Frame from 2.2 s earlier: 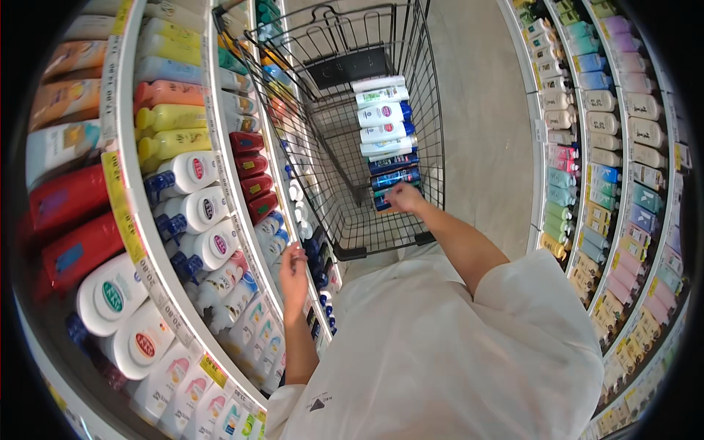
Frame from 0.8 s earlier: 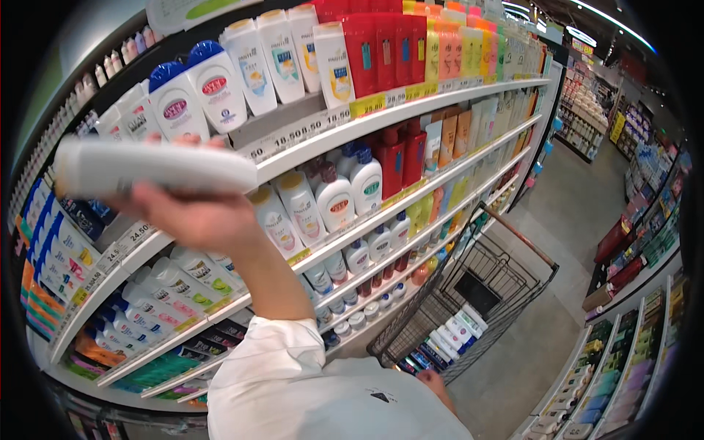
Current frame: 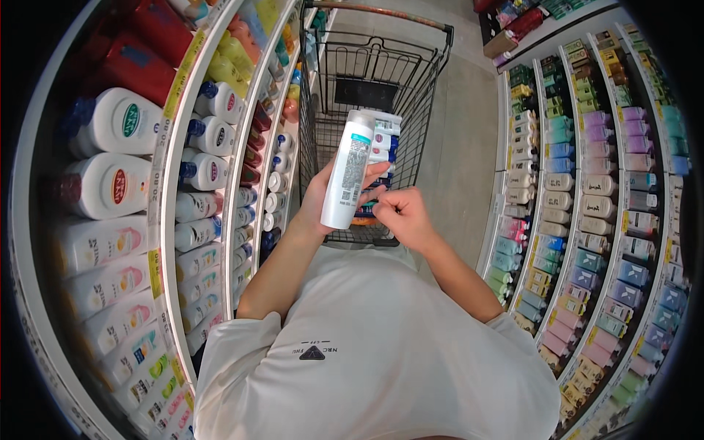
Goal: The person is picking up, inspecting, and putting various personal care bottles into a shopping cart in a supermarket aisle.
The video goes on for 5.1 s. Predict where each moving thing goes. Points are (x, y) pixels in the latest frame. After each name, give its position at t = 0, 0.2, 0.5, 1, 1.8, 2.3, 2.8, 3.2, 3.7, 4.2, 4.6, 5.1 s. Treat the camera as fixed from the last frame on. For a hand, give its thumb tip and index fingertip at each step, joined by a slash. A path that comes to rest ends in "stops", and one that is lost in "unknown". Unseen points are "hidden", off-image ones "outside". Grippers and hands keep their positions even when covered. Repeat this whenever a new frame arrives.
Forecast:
white Pantene bottle with teal label: (348, 168) (336, 172) (331, 174) (352, 190) (364, 181) (370, 177) stops
white Pantene bottle with yellow label: hidden hidden hidden hidden hidden hidden hidden hidden (293, 143) (343, 177) (351, 190) (367, 189)
left hand: (339, 153)/(371, 150) (330, 162)/(357, 160) (325, 167)/(350, 165) (334, 182)/(341, 175) (283, 239)/(286, 234) (215, 181)/(205, 159) unknown
right hand: (376, 206)/(385, 217) (362, 202)/(363, 210) (357, 222)/(372, 227) (343, 197)/(345, 192) (365, 179)/(364, 184) (359, 210)/(356, 211) (363, 218)/(363, 215) (374, 213)/(373, 212) (385, 236)/(377, 215) (346, 211)/(354, 195) (343, 204)/(340, 206) (365, 193)/(366, 199)

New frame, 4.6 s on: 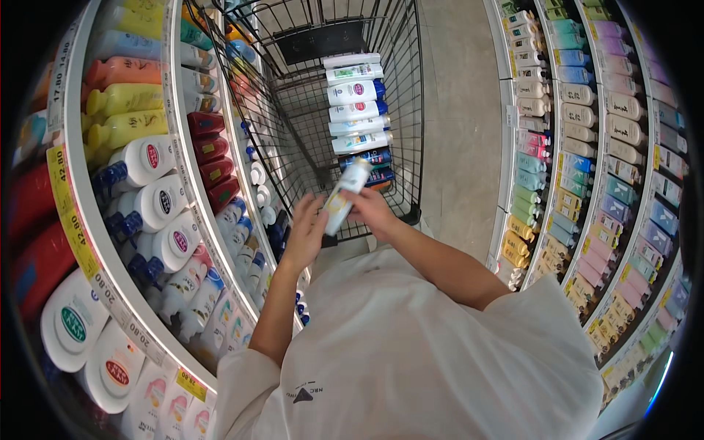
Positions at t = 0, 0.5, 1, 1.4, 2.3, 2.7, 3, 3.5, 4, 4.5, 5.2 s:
white Pantene bottle with yellow label: (347, 196) (365, 156) (360, 63) stops
red bottle with teal label: hidden hidden hidden hidden hidden hidden hidden (336, 72) (360, 102) (360, 96) (362, 85)
black wire shopping cart: (333, 110) (333, 110) (333, 76) (316, 28) outside stops
left hand: (312, 211)/(312, 194) (314, 252)/(298, 240) (323, 221)/(313, 208) (307, 167)/(292, 151) unknown
right hand: (342, 193)/(339, 192) (364, 153)/(366, 157) (388, 187)/(386, 177) (375, 172)/(367, 151) (365, 105)/(357, 90) (343, 70)/(336, 67) outside (330, 80)/(326, 86) (353, 103)/(356, 106) (354, 102)/(359, 111) (349, 120)/(355, 118)

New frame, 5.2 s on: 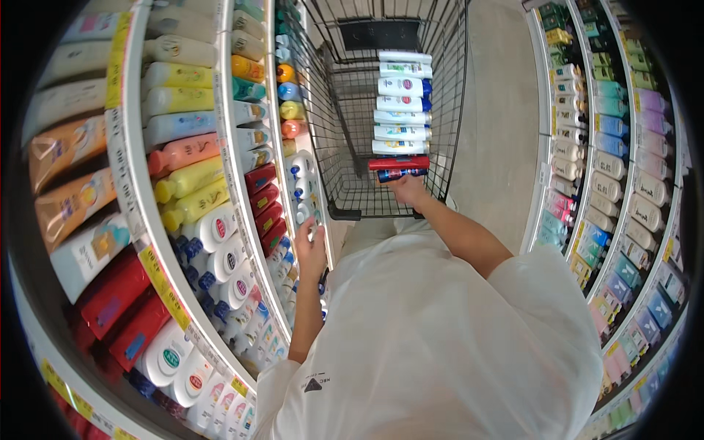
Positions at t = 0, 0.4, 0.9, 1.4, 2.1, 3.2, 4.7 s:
red bottle with pink label: hidden hidden hidden (127, 407) (378, 184) (399, 190) (399, 190)
left hand: (320, 228)/(311, 217) (113, 400)/(97, 408) unknown
right hand: (390, 188)/(396, 184) (414, 192)/(415, 190) (405, 182)/(406, 177) (353, 246)/(361, 233) (376, 171)/(378, 174) (409, 183)/(405, 179) (353, 310)/(352, 299)

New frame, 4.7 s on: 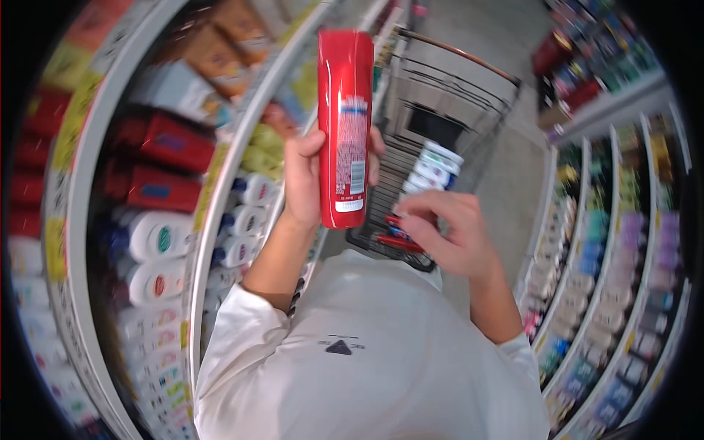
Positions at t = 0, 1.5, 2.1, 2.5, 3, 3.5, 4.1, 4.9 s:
red bottle with blue label: (344, 129) (402, 243) (402, 243) (402, 243) (402, 243) hidden hidden hidden
red bottle with yellow label: (81, 65) (81, 65) (75, 52) hidden (298, 69) (385, 135) (415, 219) (436, 193)
left hand: (314, 130)/(369, 120) (203, 127)/(190, 109) unknown
right hand: (409, 216)/(409, 212) (434, 245)/(436, 247) (413, 241)/(415, 240) (418, 240)/(420, 242) (445, 214)/(440, 201) (418, 238)/(409, 220) (457, 258)/(460, 272) (444, 246)/(457, 226)

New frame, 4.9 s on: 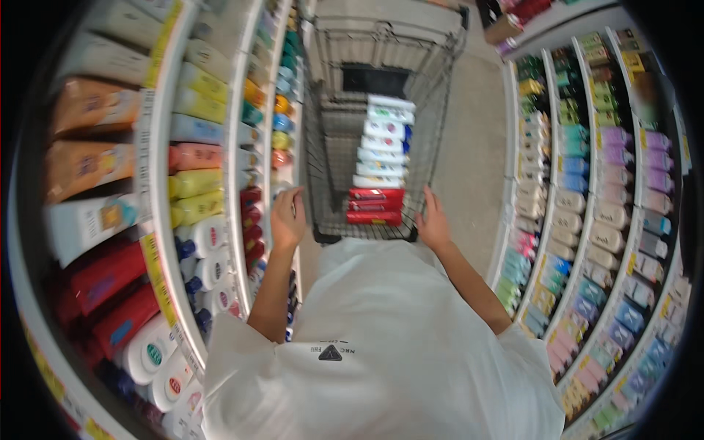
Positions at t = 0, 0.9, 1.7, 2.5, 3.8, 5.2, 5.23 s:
yellow bottle with yellow cap: hidden hidden hidden (369, 100) (386, 47) stops
black wire shopping cart: (372, 132) (379, 74) (385, 64) (385, 64) (373, 55) (366, 48) (366, 48)
right hand: (419, 212)/(427, 188) (406, 157)/(411, 121) (414, 166)/(403, 148) (371, 101)/(376, 99) (394, 171)/(391, 154) (387, 144)/(380, 133) (390, 142)/(382, 131)

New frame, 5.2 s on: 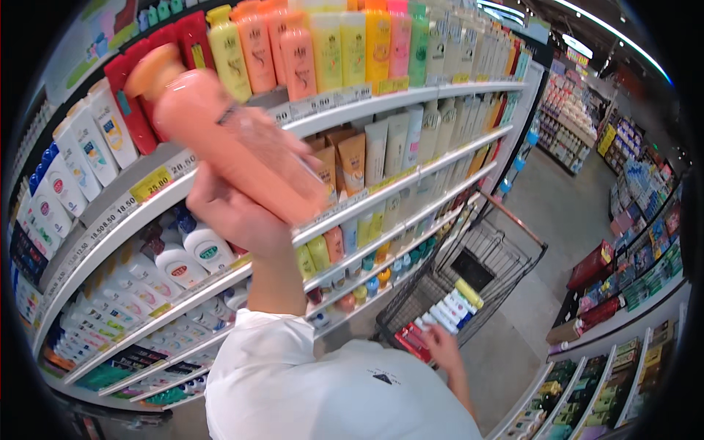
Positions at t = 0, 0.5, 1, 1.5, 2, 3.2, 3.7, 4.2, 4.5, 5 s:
peach bottle with orange cap: (231, 136) (459, 240) (459, 282) (463, 294) stops
yellow bottle with white cap: (327, 53) hidden hidden hidden hidden (313, 57) (312, 54) (336, 30) (453, 213) (449, 272)
left hand: (203, 158)/(246, 100) (429, 215)/(459, 233) (417, 295)/(419, 287) (382, 307)/(389, 291) (401, 286)/(406, 269) (331, 26)/(301, 11) (332, 30)/(302, 7) outside (470, 148)/(505, 155) (456, 244)/(461, 243)
right hand: (424, 334)/(425, 327) (442, 311)/(444, 312) (435, 303)/(433, 305) (453, 306)/(451, 312) (447, 324)/(447, 322) (421, 359)/(426, 354) (420, 345)/(424, 337) (418, 345)/(422, 337) (483, 301)/(483, 302) (448, 290)/(453, 291)

